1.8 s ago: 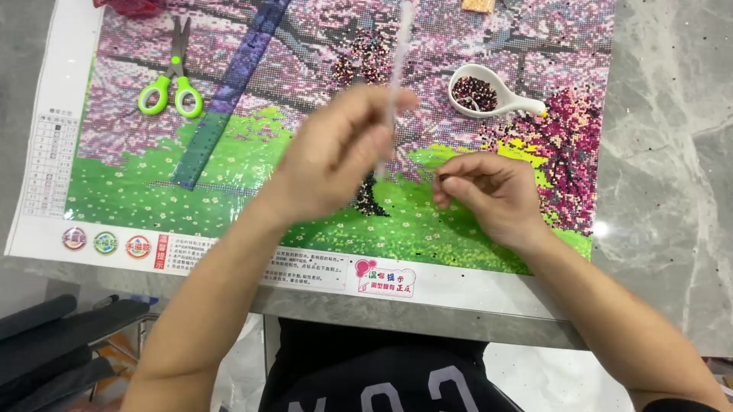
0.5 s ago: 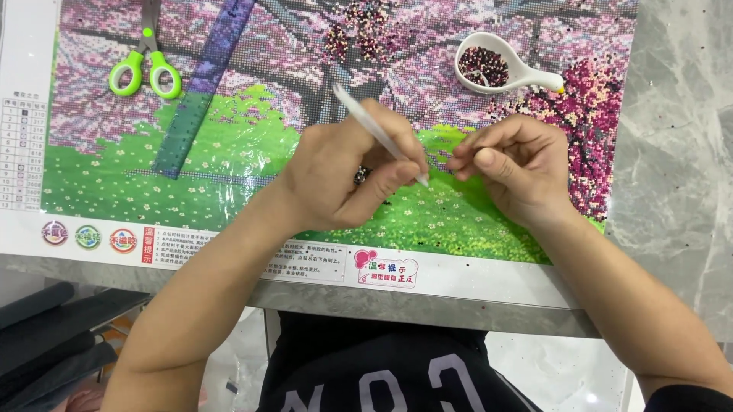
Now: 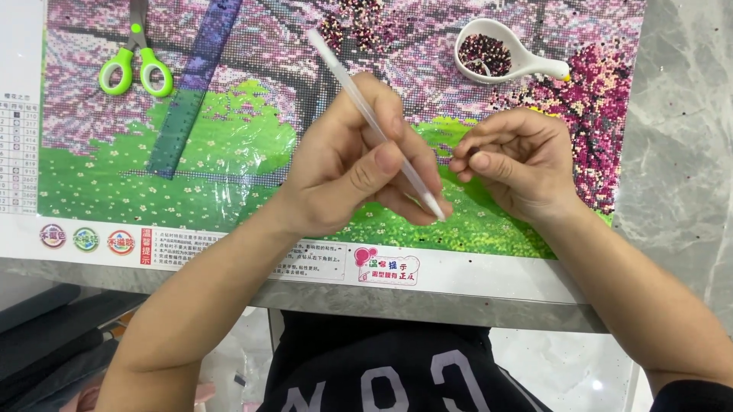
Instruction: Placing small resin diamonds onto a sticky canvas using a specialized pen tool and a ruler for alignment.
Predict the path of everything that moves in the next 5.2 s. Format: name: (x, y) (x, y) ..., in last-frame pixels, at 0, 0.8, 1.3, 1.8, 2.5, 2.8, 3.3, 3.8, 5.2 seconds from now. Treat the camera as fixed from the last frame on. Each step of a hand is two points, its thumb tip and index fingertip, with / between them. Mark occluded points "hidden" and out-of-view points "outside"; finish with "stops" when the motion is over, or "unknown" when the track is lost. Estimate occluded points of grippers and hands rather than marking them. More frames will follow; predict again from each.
translucent white diamond applicator pen: (377, 125) (390, 182) (444, 217) (449, 230) (448, 232) (448, 224) (416, 167) (381, 146) (362, 70)
left hand: (396, 155)/(393, 137) (424, 183)/(437, 186) (439, 241)/(445, 230) (431, 238)/(426, 232) (432, 239)/(432, 231) (436, 236)/(428, 227) (446, 218)/(437, 193) (428, 206)/(404, 162) (378, 98)/(354, 92)
right hand: (477, 162)/(473, 134) (476, 183)/(476, 151) (472, 156)/(475, 144) (455, 157)/(446, 158) (448, 161)/(441, 158) (449, 161)/(440, 158) (448, 161)/(441, 157) (446, 165)/(441, 157) (570, 77)/(579, 63)

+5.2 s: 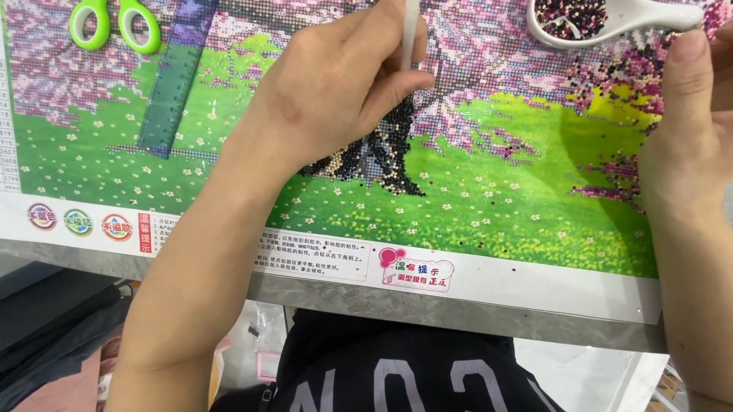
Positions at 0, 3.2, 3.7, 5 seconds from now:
translucent white diamond applicator pen: (410, 29) (476, 154) (409, 70) (418, 44)
left hand: (427, 69)/(397, 62) (502, 229)/(492, 188) (462, 98)/(433, 83) (423, 77)/(412, 77)

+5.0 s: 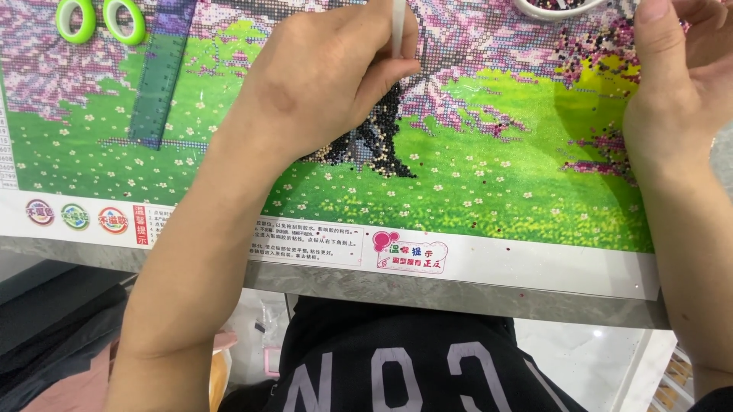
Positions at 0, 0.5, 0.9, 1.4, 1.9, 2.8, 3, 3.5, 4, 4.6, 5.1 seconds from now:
translucent white diamond applicator pen: (399, 21) (371, 9) (498, 216) hidden hidden (514, 211) stops
transparent blue ruler: (171, 31) (171, 31) (171, 31) (196, 10) (197, 20) (221, 60) (300, 134) (323, 166) (332, 161) (330, 167) (331, 171)
left hand: (407, 55)/(395, 55) (415, 43)/(391, 46) (473, 225)/(472, 183) (218, 15)/outside (212, 9)/outside (240, 72)/(205, 35) (298, 167)/(290, 139) (321, 180)/(318, 155) (361, 113)/(375, 116) (306, 173)/(310, 186) (337, 205)/(341, 185)
right hand: (654, 0)/outside (673, 3)/outside (648, 15)/(724, 28) (474, 292)/(493, 259) (426, 324)/(438, 270) (473, 217)/(524, 137) (443, 221)/(484, 149) (382, 200)/(416, 128) (381, 184)/(418, 129) (379, 184)/(416, 128) (395, 163)/(434, 118)

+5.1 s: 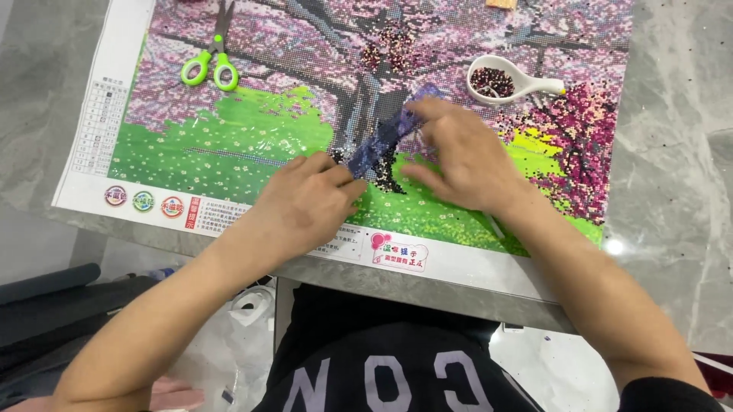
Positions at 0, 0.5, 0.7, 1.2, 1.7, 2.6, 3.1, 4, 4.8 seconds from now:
translucent white diamond applicator pen: (479, 206) (453, 186) (442, 196) (395, 176) (344, 154) (313, 129) (304, 128) (302, 140) (345, 127)
left hand: (351, 207)/(355, 194) (368, 184)/(375, 183) (385, 194)/(409, 199) (387, 167)/(397, 165) (360, 174)/(361, 170) (350, 158)/(347, 148) (336, 159)/(334, 146) (335, 178)/(331, 160) (385, 171)/(384, 161)
right hand: (397, 170)/(423, 143) (469, 204)/(466, 192) (458, 217)/(463, 194) (424, 201)/(448, 180) (422, 186)/(447, 171) (407, 196)/(426, 186) (389, 199)/(409, 203) (381, 239)/(367, 230) (464, 160)/(520, 150)

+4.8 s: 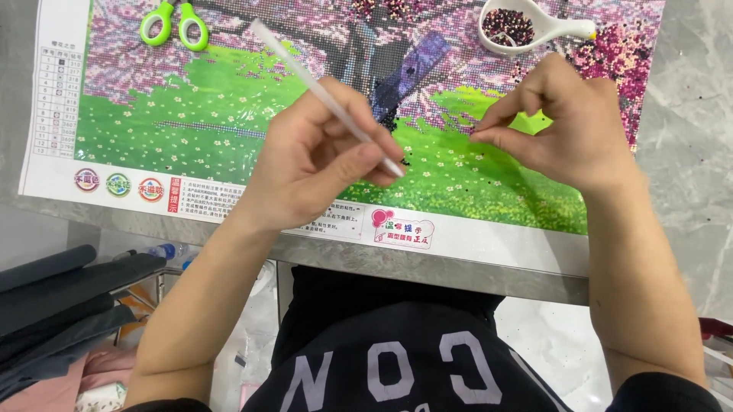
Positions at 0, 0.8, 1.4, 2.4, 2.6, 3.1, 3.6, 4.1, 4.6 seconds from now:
translucent white diamond applicator pen: (328, 100) (359, 0) (379, 30) (378, 45) (374, 69) (384, 87) (388, 86) (394, 85) (394, 84)
left hand: (381, 148)/(380, 136) (372, 10)/(377, 9) (384, 27)/(377, 37) (414, 99)/(417, 75) (428, 126)/(425, 106) (432, 145)/(428, 123) (431, 144)/(432, 125) stops
right hand: (472, 126)/(539, 113) (397, 181)/(431, 158) (358, 214)/(387, 178) (464, 164)/(535, 135) (479, 183)/(561, 133) (483, 196)/(560, 136) (480, 202)/(557, 138) (481, 209)/(558, 141) (483, 207)/(558, 141)

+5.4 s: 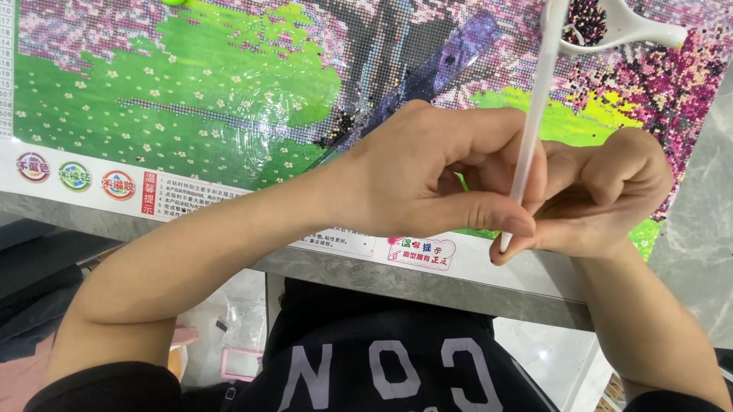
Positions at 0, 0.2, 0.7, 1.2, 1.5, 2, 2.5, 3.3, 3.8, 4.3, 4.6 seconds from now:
translucent white diamond applicator pen: (536, 114) (545, 115) (538, 136) (430, 16) (446, 40) (437, 24) (424, 19) (430, 22) (423, 22) (432, 30) (441, 33)
transparent blue ruler: (378, 124) (378, 124) (378, 124) (378, 124) (378, 124) (400, 175) (408, 182) (424, 189) (417, 193) stops
left hand: (535, 225)/(525, 201) (534, 226)/(524, 205) (529, 238)/(517, 220) (455, 38)/(443, 41) (465, 77)/(454, 79) (462, 41)/(452, 53) (430, 1)/(410, 26) (448, 56)/(440, 48) (440, 49)/(436, 44) (442, 61)/(440, 49) (438, 66)/(429, 65)
right hand: (515, 254)/(605, 196) (506, 254)/(594, 194) (525, 240)/(595, 186) (468, 135)/(520, 128) (475, 135)/(506, 133) (469, 148)/(493, 155) (417, 198)/(458, 161) (442, 156)/(493, 146) (436, 148)/(481, 124) (433, 145)/(484, 123) (435, 143)/(473, 109)

